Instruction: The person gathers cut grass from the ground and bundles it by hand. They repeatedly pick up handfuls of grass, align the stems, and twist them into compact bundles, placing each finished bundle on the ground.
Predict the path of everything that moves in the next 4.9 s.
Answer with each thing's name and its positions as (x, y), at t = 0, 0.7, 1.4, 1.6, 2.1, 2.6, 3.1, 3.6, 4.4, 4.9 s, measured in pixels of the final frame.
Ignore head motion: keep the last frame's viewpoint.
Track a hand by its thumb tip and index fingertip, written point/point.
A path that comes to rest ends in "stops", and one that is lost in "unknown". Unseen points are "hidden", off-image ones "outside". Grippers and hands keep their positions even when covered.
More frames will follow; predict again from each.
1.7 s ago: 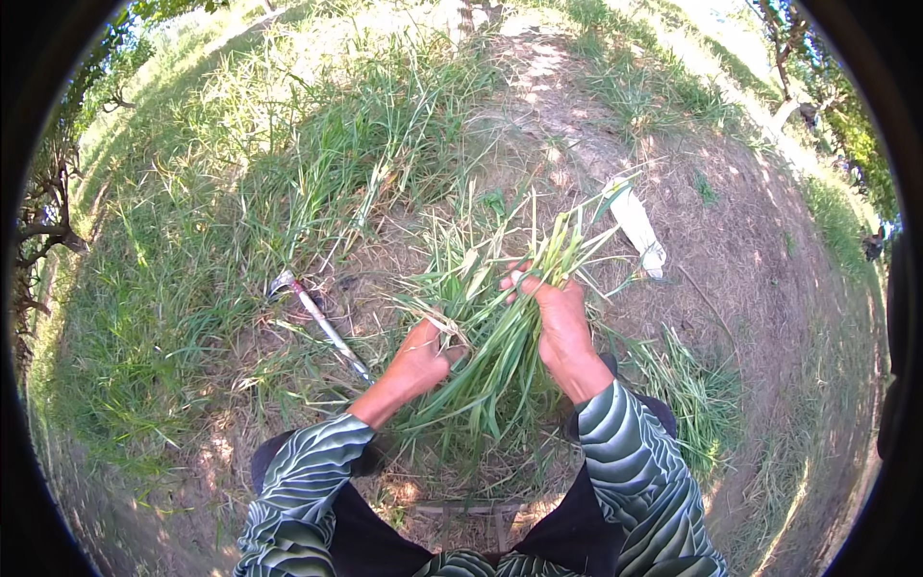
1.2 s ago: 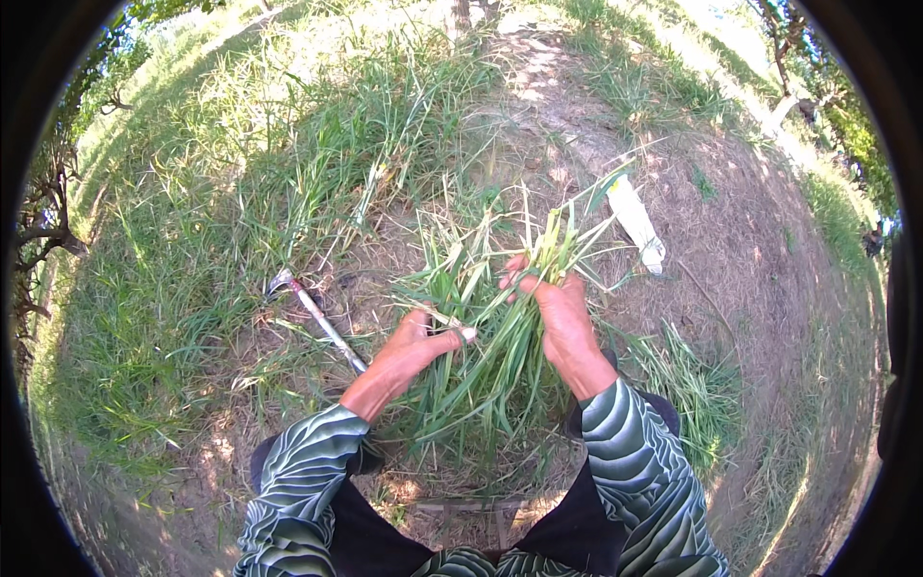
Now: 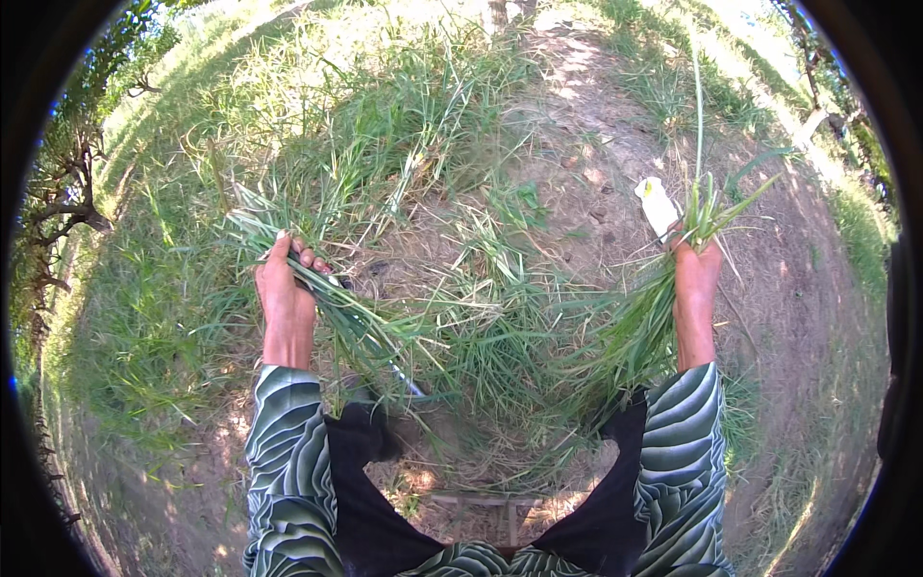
large bundle of green grass stems: (663, 286) (498, 316) (511, 319) (530, 313) (585, 305) (617, 291) (594, 287) (568, 298) (528, 307) (519, 311)
small loose handful of cut grass: (306, 274) (430, 261) (438, 256) (419, 250) (371, 260) (287, 265) (326, 253) (464, 286) (447, 279) (459, 288)
left hand: (286, 232)/(293, 238) (442, 259)/(441, 260) (437, 242)/(446, 251) (435, 247)/(428, 245) (385, 247)/(373, 234) (283, 237)/(268, 233) (344, 247)/(335, 248) (489, 311)/(486, 285) (473, 286)/(464, 276) (485, 302)/(483, 299)
right hand: (671, 238)/(669, 227) (478, 324)/(477, 307) (499, 315)/(491, 296) (519, 299)/(512, 279) (604, 256)/(601, 243) (657, 239)/(652, 233) (633, 241)/(635, 231) (593, 248)/(596, 238) (509, 297)/(504, 281) (505, 306)/(502, 293)

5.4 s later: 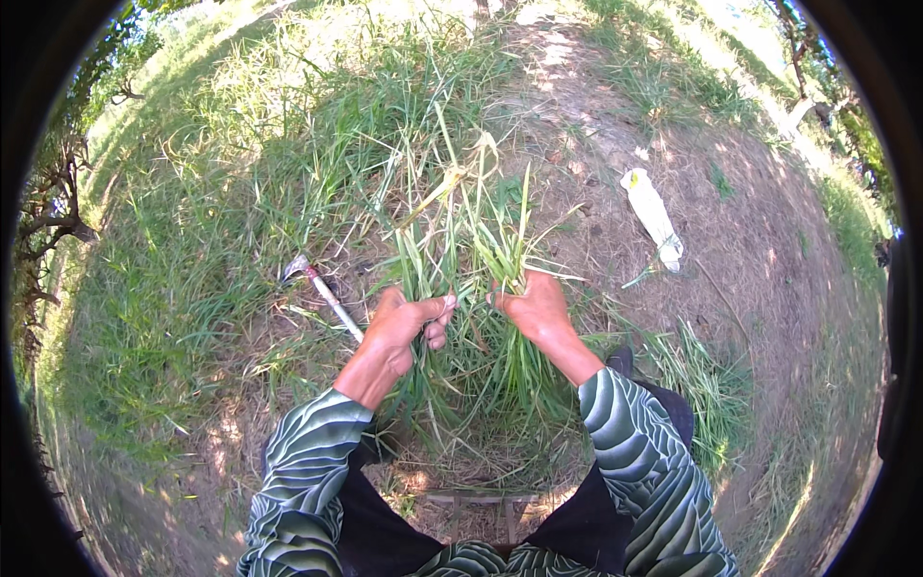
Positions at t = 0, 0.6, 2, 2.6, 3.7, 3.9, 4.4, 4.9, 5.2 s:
large bundle of green grass stems: (516, 309) (515, 309) (488, 318) (503, 303) (515, 338) (528, 326) (567, 303) (560, 304) (544, 305)
small loose handful of cut grass: (427, 286) (399, 278) (372, 273) (371, 258) (460, 295) (448, 283) (402, 267) (412, 286) (426, 287)
left hand: (453, 298)/(453, 302) (425, 285)/(426, 282) (385, 249)/(388, 240) (394, 256)/(394, 251) (482, 320)/(480, 311) (472, 302)/(466, 294) (419, 271)/(422, 267) (418, 270)/(432, 281) (441, 286)/(442, 291)
right hand: (498, 298)/(502, 283) (491, 300)/(487, 284) (466, 317)/(457, 314) (484, 300)/(479, 298) (514, 275)/(517, 264) (542, 263)/(545, 253) (589, 253)/(589, 241) (558, 269)/(561, 256) (539, 267)/(539, 260)

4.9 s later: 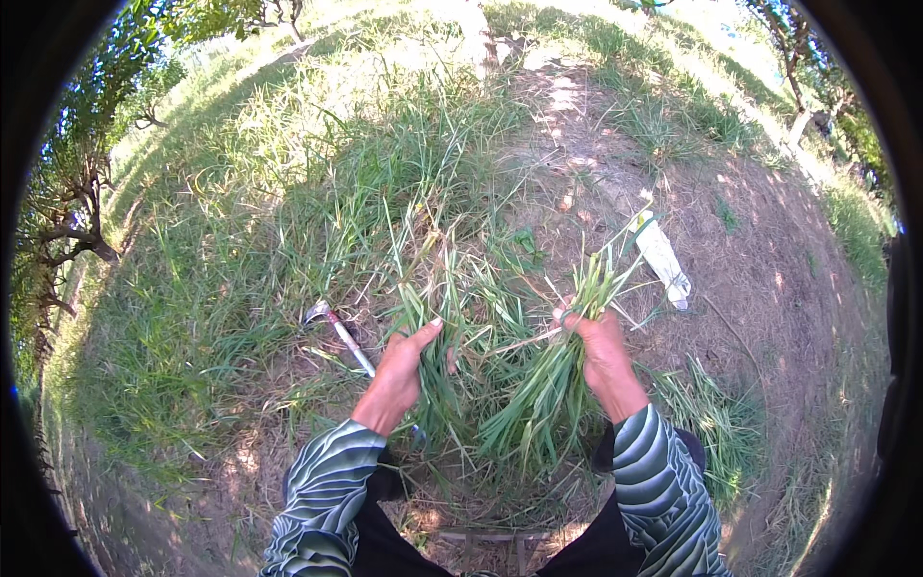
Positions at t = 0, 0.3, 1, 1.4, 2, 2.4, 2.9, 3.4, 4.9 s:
large bundle of green grass stems: (565, 349) (551, 351) (535, 349) (532, 353) (538, 349) (533, 349) (521, 358) stops
small loose handful of cut grass: (430, 335) (442, 335) (471, 348) (452, 340) (448, 341) (447, 343) (449, 344) (397, 322) (448, 344)
left hand: (435, 320)/(448, 330) (456, 334)/(457, 339) (487, 362)/(480, 353) (470, 351)/(469, 345) (472, 340)/(467, 337) (466, 347)/(463, 347) (466, 359)/(465, 350) (408, 317)/(398, 311) (470, 354)/(469, 340)
right hand: (563, 317)/(566, 304) (546, 316)/(546, 309) (522, 324)/(526, 308) (521, 329)/(522, 315) (531, 321)/(531, 316) (520, 327)/(517, 313) (508, 337)/(505, 325) (514, 343)/(511, 331) (517, 332)/(514, 324)

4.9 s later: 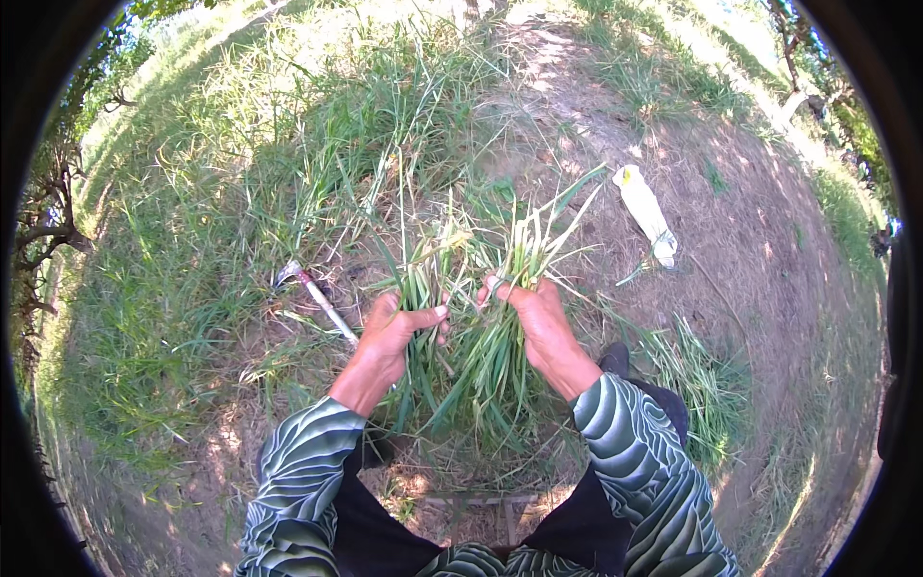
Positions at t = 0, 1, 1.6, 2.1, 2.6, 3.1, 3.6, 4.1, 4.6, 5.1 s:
large bundle of green grass stems: (506, 314) (509, 317) (502, 320) (528, 311) (507, 319) (535, 304) (591, 287) (565, 294) (549, 301) (523, 316)
small loose handful of cut grass: (420, 300) (449, 320) (428, 305) (360, 286) (410, 302) (364, 279) (287, 279) (334, 271) (365, 276) (426, 306)
left hand: (444, 311)/(443, 296) (468, 339)/(471, 327) (452, 312)/(446, 300) (385, 282)/(385, 274) (433, 303)/(433, 294) (387, 272)/(391, 269) (286, 253)/(289, 248) (353, 270)/(348, 248) (384, 277)/(384, 262) (448, 323)/(451, 309)
right hand: (496, 286)/(492, 277) (499, 291)/(496, 272) (487, 300)/(477, 286) (514, 283)/(512, 271) (490, 292)/(489, 274) (539, 261)/(534, 245) (631, 235)/(628, 223) (576, 254)/(572, 239) (546, 265)/(543, 253) (508, 293)/(500, 278)

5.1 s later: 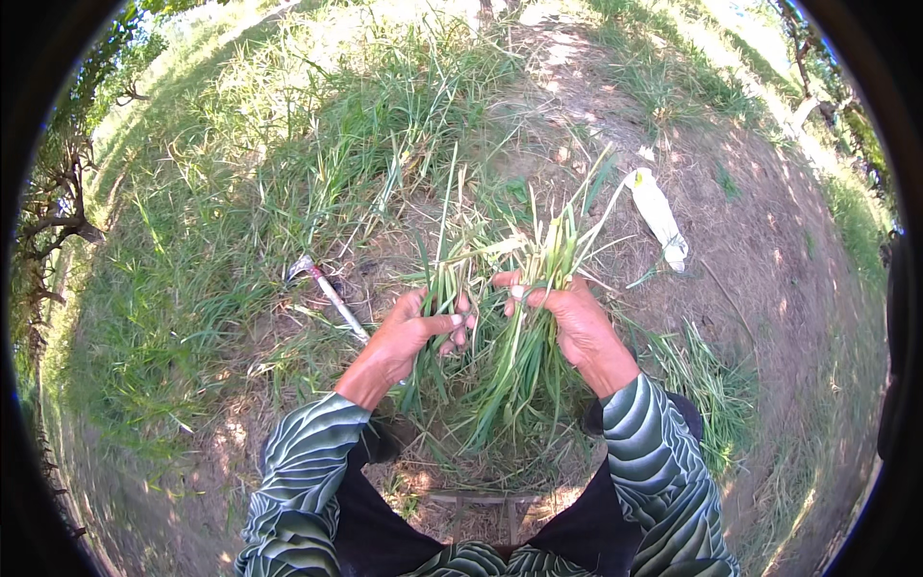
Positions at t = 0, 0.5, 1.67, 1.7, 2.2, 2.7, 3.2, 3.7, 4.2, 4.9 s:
large bundle of green grass stems: (535, 314) (584, 293) (547, 296) (548, 297) (575, 294) (579, 291) (544, 304) (535, 300) (539, 296) (520, 296)
small loose handful of cut grass: (438, 303) (411, 293) (463, 299) (461, 298) (475, 307) (443, 294) (466, 309) (464, 301) (431, 284) (446, 317)
left hand: (460, 320)/(463, 306) (434, 299)/(436, 284) (488, 322)/(488, 309) (486, 318)/(485, 307) (487, 335)/(488, 321) (461, 306)/(463, 298) (479, 330)/(483, 322) (484, 313)/(492, 313) (452, 282)/(460, 301) (463, 325)/(462, 346)
right hand: (521, 292)/(513, 276) (603, 237)/(605, 222) (551, 263)/(544, 242) (559, 257)/(554, 238) (598, 243)/(598, 226) (590, 246)/(589, 232) (536, 272)/(528, 254) (514, 292)/(515, 269) (516, 290)/(518, 268) (504, 304)/(500, 285)

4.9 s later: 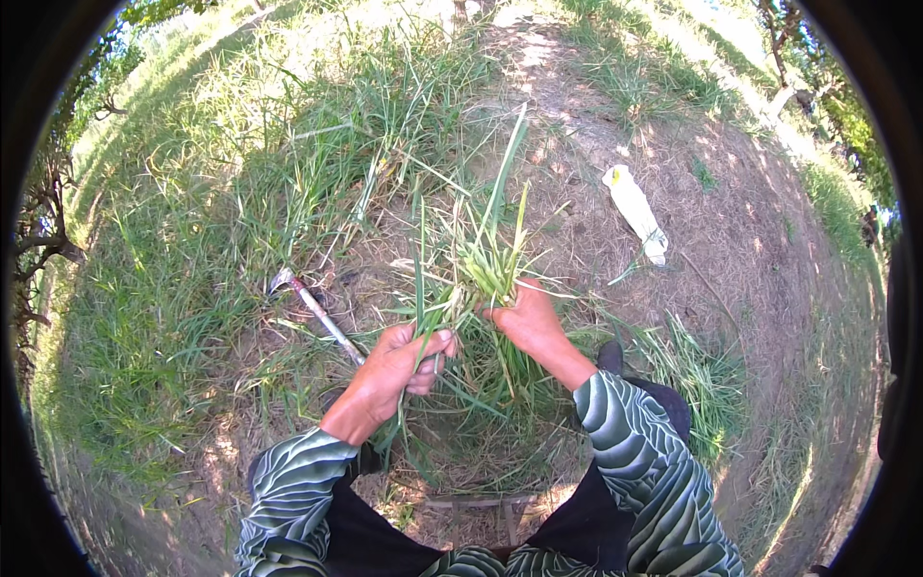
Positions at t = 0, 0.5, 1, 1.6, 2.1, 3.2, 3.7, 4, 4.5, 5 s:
large bundle of green grass stems: (502, 300) (536, 291) (538, 295) (537, 297) (512, 313) (507, 318) (515, 307) (513, 301) (517, 307) (539, 296)
small loose handful of cut grass: (430, 325) (315, 291) (286, 292) (374, 302) (406, 300) (441, 299) (445, 297) (444, 299) (446, 303) (393, 284)
left hand: (447, 332)/(447, 353) (319, 287)/(333, 307) (302, 289)/(313, 283) (401, 309)/(405, 304) (435, 309)/(431, 306) (469, 310)/(472, 312) (466, 303)/(469, 310) (469, 306)/(475, 309) (472, 320)/(470, 318) (411, 286)/(418, 279)
right hand: (487, 309)/(481, 290) (525, 270)/(525, 256) (531, 254)/(529, 241) (542, 256)/(535, 247) (492, 298)/(489, 279) (498, 284)/(493, 277) (492, 292)/(494, 275) (493, 287)/(495, 271) (513, 279)/(510, 263) (555, 247)/(544, 245)

